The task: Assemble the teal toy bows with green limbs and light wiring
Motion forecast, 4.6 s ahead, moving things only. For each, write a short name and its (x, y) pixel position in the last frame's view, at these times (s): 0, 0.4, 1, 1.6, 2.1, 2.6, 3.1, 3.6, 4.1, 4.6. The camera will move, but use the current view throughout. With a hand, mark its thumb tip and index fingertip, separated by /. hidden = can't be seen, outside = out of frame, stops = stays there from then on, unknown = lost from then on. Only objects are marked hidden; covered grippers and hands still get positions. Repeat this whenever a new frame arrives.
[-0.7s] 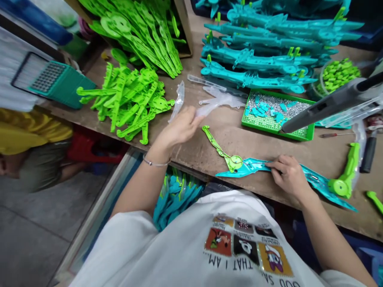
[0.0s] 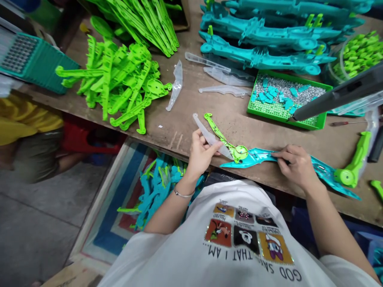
clear plastic blade piece: (211, 138) (214, 139) (220, 144) (220, 141) (220, 144) (217, 140) (215, 137) (215, 137) (216, 138) (216, 148)
green limb cover with round end: hidden hidden hidden hidden hidden hidden hidden outside outside (232, 130)
left hand: (222, 143)/(207, 131) (224, 144)/(201, 122) (227, 146)/(204, 121) (227, 146)/(209, 120) (228, 146)/(213, 122) (175, 65)/(176, 57) (171, 25)/(158, 9) (172, 14)/(163, 4) outside (212, 137)/(213, 134)
right hand: (279, 157)/(272, 156) (279, 157)/(272, 156) (279, 157)/(272, 156) (279, 158)/(272, 156) (234, 146)/(228, 137) (225, 150)/(222, 137) (223, 149)/(222, 137) (223, 149)/(222, 137) (223, 148)/(221, 138) (233, 147)/(217, 134)

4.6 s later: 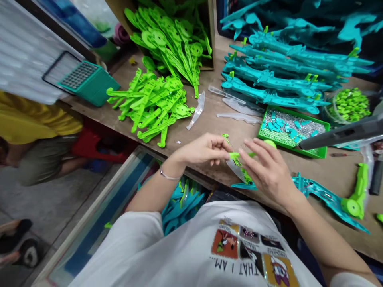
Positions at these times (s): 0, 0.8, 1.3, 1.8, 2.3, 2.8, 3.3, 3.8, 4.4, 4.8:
clear plastic blade piece: (235, 167) (232, 160) stops
green limb cover with round end: (250, 153) (240, 143) (238, 140) (238, 141) (237, 140) (236, 139) (238, 136) (253, 149) (251, 156) (253, 155)
left hand: (234, 158)/(232, 155) (226, 148)/(215, 136) (228, 148)/(218, 136) (229, 148)/(222, 136) (230, 148)/(220, 135) (229, 137)/(225, 138) (228, 138)/(223, 135) stops
right hand: (249, 168)/(238, 155) (237, 150)/(234, 150) (233, 150)/(231, 151) (232, 152)/(230, 150) (230, 152)/(231, 150) (227, 157)/(230, 147) (236, 142)/(232, 140) (253, 164)/(249, 156) (250, 174)/(245, 162) (251, 172)/(246, 161)

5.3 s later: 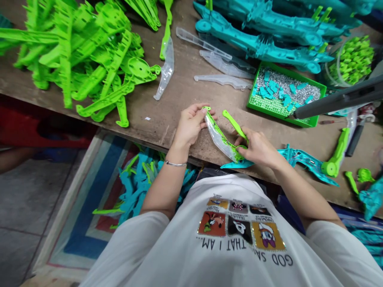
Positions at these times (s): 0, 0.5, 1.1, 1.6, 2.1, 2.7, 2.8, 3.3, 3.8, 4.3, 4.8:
green limb cover with round end: (239, 130) (238, 131) (238, 129) (236, 130) (242, 125) (238, 131) (235, 129) (217, 126) (214, 126) (222, 135) (224, 137)
left hand: (208, 109)/(208, 107) (209, 109)/(208, 107) (209, 108)/(208, 107) (209, 109)/(208, 107) (209, 108)/(208, 107) (208, 107)/(208, 106) (208, 108)/(209, 107) (198, 96)/(207, 106) (199, 97)/(209, 107) (209, 107)/(209, 108) (210, 104)/(208, 104)
right hand: (242, 148)/(234, 139) (241, 148)/(235, 143) (238, 145)/(236, 142) (240, 144)/(236, 142) (240, 141)/(238, 136) (242, 138)/(235, 125) (239, 136)/(233, 122) (220, 132)/(217, 120) (217, 134)/(213, 121) (215, 128)/(214, 121) (213, 136)/(216, 132)

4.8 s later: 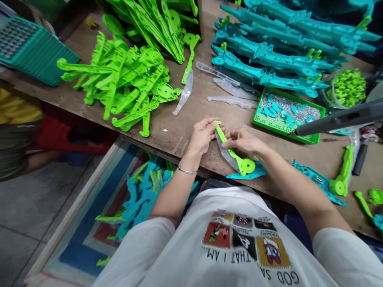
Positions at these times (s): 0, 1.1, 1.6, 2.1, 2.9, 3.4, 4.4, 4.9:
clear plastic blade piece: (226, 151) (226, 142) (229, 143) (230, 152) (241, 146) stops
green limb cover with round end: (231, 149) (231, 143) (234, 142) (234, 148) (245, 140) stops
grey electric screwdriver: (341, 120) (341, 120) (341, 120) (341, 120) (341, 120) (351, 107) (342, 105) (325, 114)
left hand: (220, 120)/(218, 120) (250, 160)/(242, 158) (257, 171)/(248, 159) (236, 126)/(227, 128) (244, 124)/(239, 124) (246, 132)/(238, 124) (247, 130)/(237, 124) (248, 130)/(238, 124)
right hand: (221, 148)/(224, 144) (251, 166)/(246, 162) (252, 164)/(248, 160) (252, 166)/(247, 164) (276, 142)/(279, 141) (302, 114)/(315, 101) (296, 101)/(296, 102) unknown

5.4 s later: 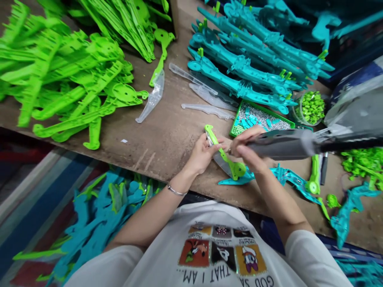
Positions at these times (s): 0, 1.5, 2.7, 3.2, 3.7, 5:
grey electric screwdriver: (280, 144) (336, 149) hidden (313, 135) (292, 125) (220, 97)
right hand: (238, 144)/(241, 136) (277, 139)/(282, 133) unknown

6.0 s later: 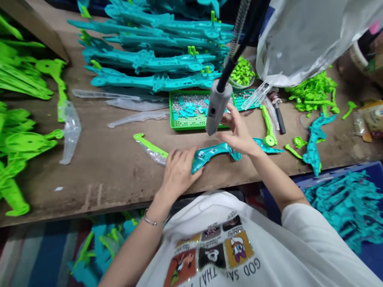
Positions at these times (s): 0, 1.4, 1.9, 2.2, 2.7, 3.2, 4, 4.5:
teal toy bow body with green limbs: (232, 148) (206, 160) stops
clear plastic blade piece: (153, 154) (114, 174) stops
green limb cover with round end: (156, 148) (118, 167) stops
grey electric screwdriver: (217, 105) (223, 99) stops
left hand: (201, 166)/(198, 146) (202, 168)/(200, 163) (198, 162)/(199, 160) (196, 159)/(200, 157) (210, 149)/(211, 141) (208, 152)/(210, 145) (212, 157)/(194, 130) (196, 156)/(201, 145)
right hand: (213, 137)/(218, 107) (218, 149)/(215, 144) (220, 146)/(218, 145) (221, 148)/(218, 146) (226, 137)/(221, 136) (221, 148)/(217, 143) (207, 148)/(205, 145) (209, 149)/(206, 145)

